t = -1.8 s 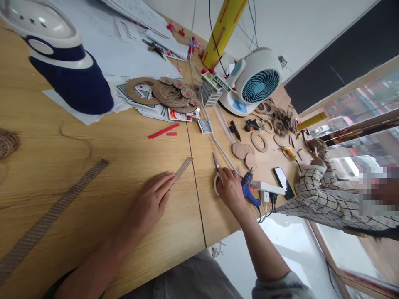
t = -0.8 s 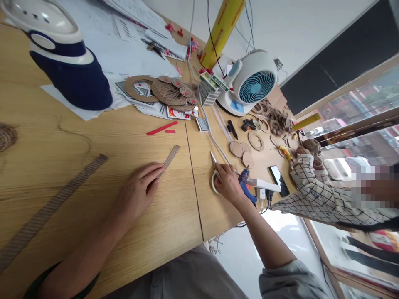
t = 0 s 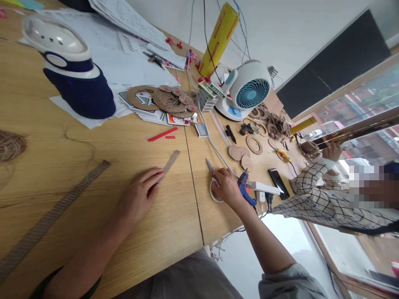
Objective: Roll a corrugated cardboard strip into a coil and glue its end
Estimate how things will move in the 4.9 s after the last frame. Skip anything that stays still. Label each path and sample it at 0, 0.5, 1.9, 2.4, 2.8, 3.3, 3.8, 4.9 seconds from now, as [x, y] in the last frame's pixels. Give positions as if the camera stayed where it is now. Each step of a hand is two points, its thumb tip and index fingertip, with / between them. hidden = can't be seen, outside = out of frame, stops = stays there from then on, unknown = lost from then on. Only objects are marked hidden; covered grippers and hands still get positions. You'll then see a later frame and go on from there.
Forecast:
short corrugated cardboard strip: [165, 169] [167, 170] [147, 186] [157, 173] [165, 159] [162, 157] [169, 160] [188, 159]
left hand: [159, 180]/[167, 173] [152, 180]/[167, 173] [135, 163]/[141, 156] [148, 169]/[150, 164] [144, 169]/[150, 166] [142, 167]/[149, 160] [154, 174]/[158, 161] [157, 171]/[160, 171]
right hand: [216, 181]/[210, 169] [218, 180]/[214, 168] [160, 183]/[157, 178] [169, 170]/[168, 170] [162, 180]/[153, 179] [152, 191]/[143, 192] [155, 173]/[152, 162] [163, 170]/[165, 173]

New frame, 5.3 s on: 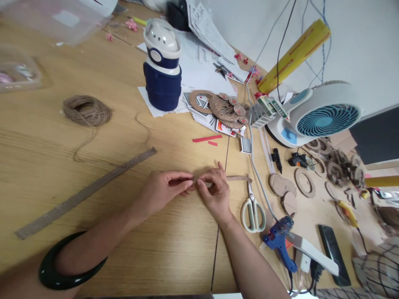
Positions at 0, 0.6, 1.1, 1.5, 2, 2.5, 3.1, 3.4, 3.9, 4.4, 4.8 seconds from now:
left hand: [193, 182]/[194, 178] [194, 184]/[195, 182] [192, 183]/[193, 180] [193, 182]/[193, 182] [194, 185]/[192, 184] [193, 185]/[193, 185] [193, 189]/[193, 188] [191, 186]/[192, 186] [190, 184]/[193, 184] [192, 186]/[192, 186] [192, 186]/[191, 188]

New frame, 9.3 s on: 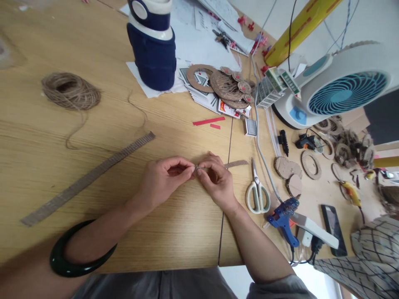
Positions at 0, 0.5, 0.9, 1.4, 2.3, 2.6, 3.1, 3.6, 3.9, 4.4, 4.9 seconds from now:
short corrugated cardboard strip: [227, 165] [227, 166] [227, 166] [228, 165] [231, 169] [230, 170] [232, 171] [231, 172] stops

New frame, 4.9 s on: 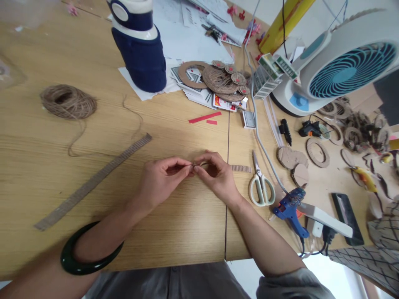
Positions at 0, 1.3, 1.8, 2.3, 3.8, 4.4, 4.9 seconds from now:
short corrugated cardboard strip: [232, 168] [232, 162] [235, 165] [233, 165] [221, 155] stops
right hand: [193, 167]/[195, 166] [196, 166]/[197, 169] [198, 167]/[198, 171] [197, 167]/[197, 168] [205, 162]/[202, 165] [200, 164]/[198, 167] [211, 156]/[209, 160]

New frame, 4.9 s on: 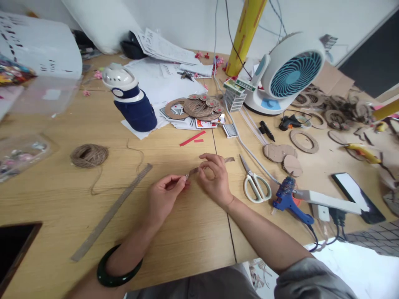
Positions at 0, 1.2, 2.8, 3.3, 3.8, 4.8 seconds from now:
short corrugated cardboard strip: [208, 164] [206, 177] [212, 185] [212, 185] [212, 186] [218, 178]
right hand: [201, 168]/[199, 172] [195, 172]/[192, 176] [278, 196]/[275, 197] unknown

